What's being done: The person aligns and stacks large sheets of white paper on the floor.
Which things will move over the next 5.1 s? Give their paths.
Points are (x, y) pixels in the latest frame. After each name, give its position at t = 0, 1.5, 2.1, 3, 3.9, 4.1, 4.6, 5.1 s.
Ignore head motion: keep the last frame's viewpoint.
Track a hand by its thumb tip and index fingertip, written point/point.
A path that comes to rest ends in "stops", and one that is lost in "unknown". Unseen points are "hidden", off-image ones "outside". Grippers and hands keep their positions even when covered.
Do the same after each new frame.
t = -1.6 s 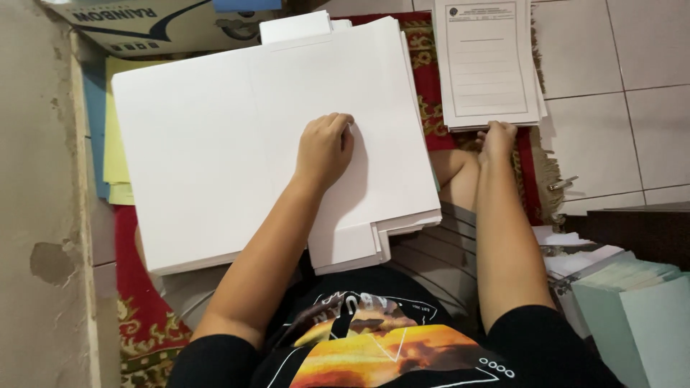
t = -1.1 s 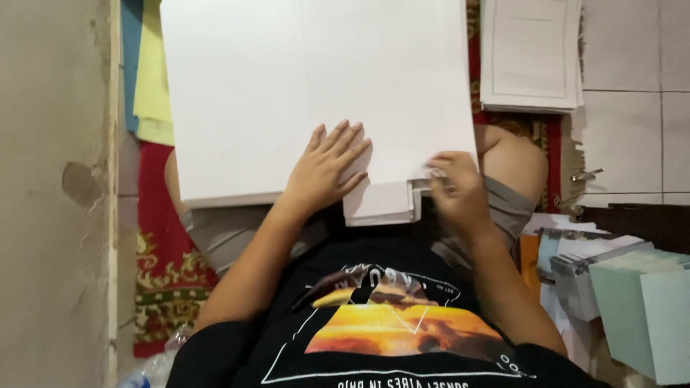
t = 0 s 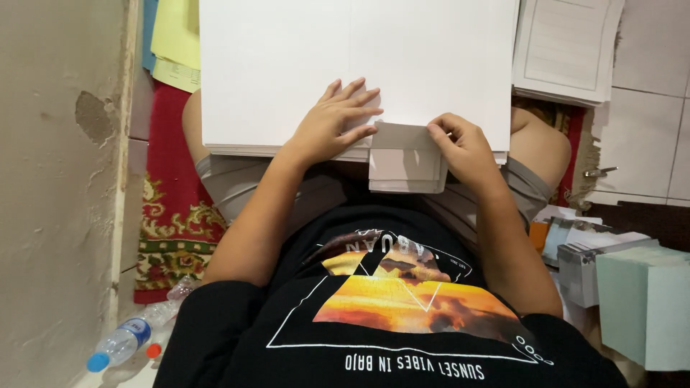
large white paper folder sheet: (354, 48) (356, 35) (354, 34) (356, 37) (363, 29) (355, 34) (317, 22) (306, 22)
left hand: (376, 132)/(384, 114) (373, 133)/(380, 119) (370, 126)/(375, 121) (387, 159)/(377, 115) (384, 133)/(402, 120) (381, 136)/(410, 116) (378, 135)/(397, 114) (378, 137)/(400, 108)
right hand: (431, 125)/(426, 131) (397, 124)/(422, 83) (394, 117)/(419, 79) (407, 116)/(433, 79) (553, 114)/(537, 93) (520, 115)/(529, 94) (432, 139)/(483, 88) (412, 128)/(406, 102)

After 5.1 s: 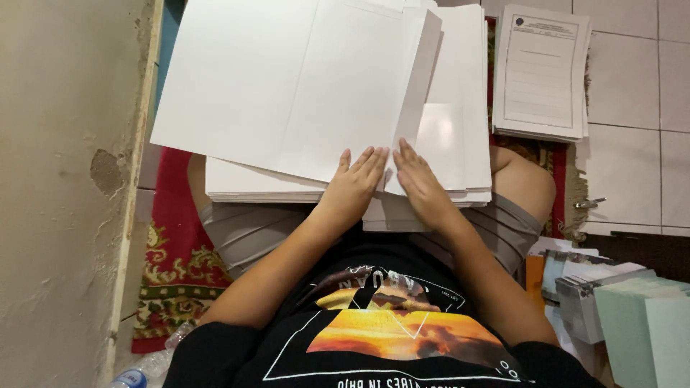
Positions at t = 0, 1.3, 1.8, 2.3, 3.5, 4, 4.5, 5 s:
large white paper folder sheet: (299, 86) (297, 84) (298, 81) (297, 80) (299, 82) (301, 85) (407, 181) (380, 120)
left hand: (369, 181)/(388, 155) (367, 188)/(390, 163) (366, 185)/(391, 162) (366, 187)/(390, 163) (366, 188)/(390, 164) (369, 181)/(396, 160) (330, 256)/(367, 250) (272, 96)/(261, 76)
right hand: (399, 173)/(393, 149) (410, 63)/(429, 32) (401, 109)/(417, 76) (409, 53)/(430, 24) (409, 49)/(429, 20) (404, 113)/(416, 84) (494, 130)/(496, 108) (496, 115)/(526, 83)

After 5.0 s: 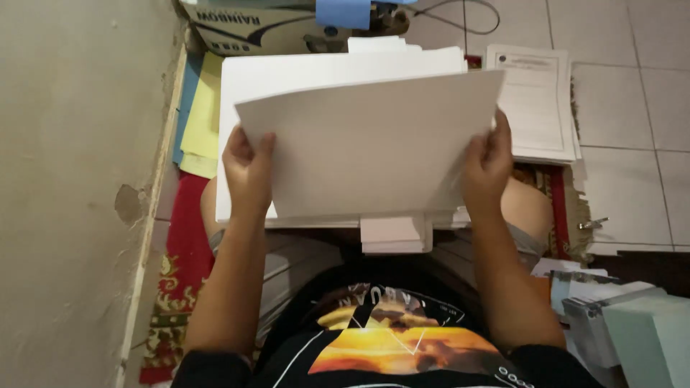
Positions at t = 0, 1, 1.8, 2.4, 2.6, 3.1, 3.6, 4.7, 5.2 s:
left hand: (274, 132)/(264, 117) (324, 142)/(320, 118) (330, 141)/(317, 111) (317, 135)/(306, 108) (310, 133)/(290, 108) (360, 127)/(350, 105) (341, 111)/(338, 88) (334, 105)/(322, 83) (327, 101)/(318, 78)
right hand: (475, 141)/(498, 112) (339, 148)/(351, 115) (392, 122)/(418, 90) (364, 118)/(376, 89) (413, 121)/(425, 94) (407, 121)/(424, 96) (343, 131)/(343, 102) (416, 134)/(431, 107) (339, 119)/(347, 88)

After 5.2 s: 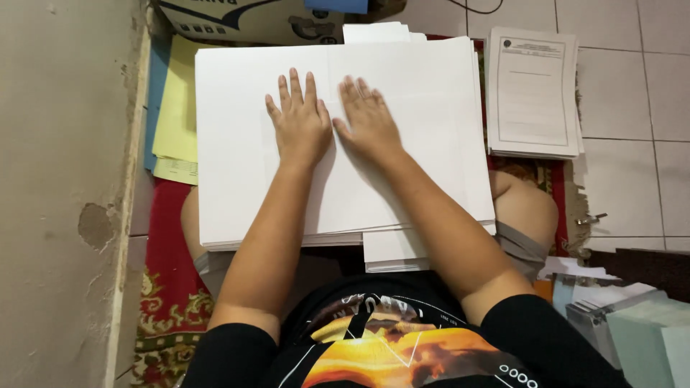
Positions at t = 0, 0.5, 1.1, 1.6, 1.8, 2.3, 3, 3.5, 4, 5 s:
left hand: (320, 102)/(309, 73) (290, 147)/(262, 118) (303, 177)/(267, 155) (340, 127)/(330, 99) (336, 128)/(332, 102) (329, 124)/(325, 98) (324, 121)/(306, 94) (322, 118)/(313, 89) (316, 114)/(298, 88) (303, 142)/(279, 113)
right hand: (335, 121)/(342, 84) (411, 133)/(432, 103) (416, 180)/(438, 147) (344, 135)/(358, 100) (337, 133)/(344, 100) (337, 135)/(346, 102) (420, 165)/(444, 134) (325, 114)/(338, 79) (400, 124)/(430, 97) (407, 128)/(437, 102)

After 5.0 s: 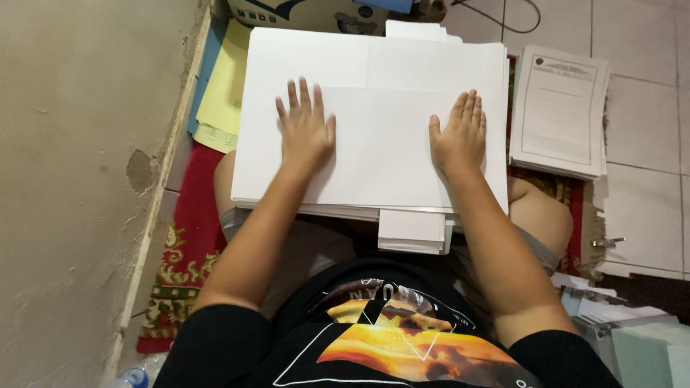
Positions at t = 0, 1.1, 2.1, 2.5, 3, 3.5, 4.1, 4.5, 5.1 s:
large white paper folder sheet: (384, 147) (384, 147) (395, 147) (395, 144) (400, 147) (396, 142) stops
left hand: (334, 116)/(316, 87) (337, 93)/(329, 67) (338, 90)/(330, 62) (340, 86)/(331, 59) (338, 90)/(331, 63) (341, 92)/(330, 66) (341, 91)/(331, 63) (344, 91)/(334, 63) (340, 83)/(330, 56)
right hand: (433, 118)/(464, 97) (428, 96)/(448, 70) (443, 164)/(464, 136) (442, 161)/(463, 134) (439, 164)/(460, 136) (435, 165)/(457, 135) (371, 155)/(378, 120) (415, 146)/(432, 117) (424, 108)/(446, 78)

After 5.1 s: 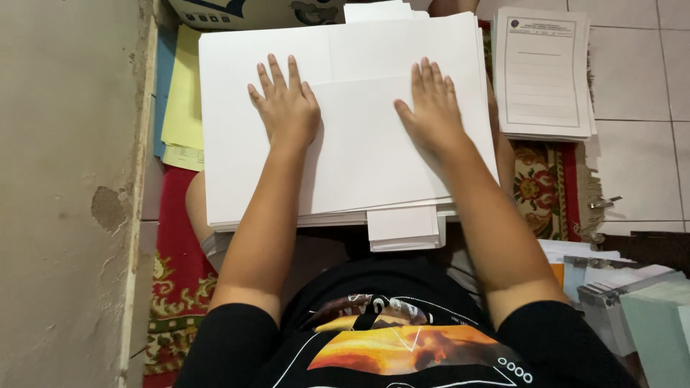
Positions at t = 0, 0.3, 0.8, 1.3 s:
left hand: (304, 85)/(289, 57) (297, 79)/(279, 52) (349, 171)/(350, 140) (334, 166)/(317, 135)
right hand: (397, 100)/(417, 63) (420, 165)/(437, 125) (381, 136)/(407, 101) (370, 132)/(398, 101)

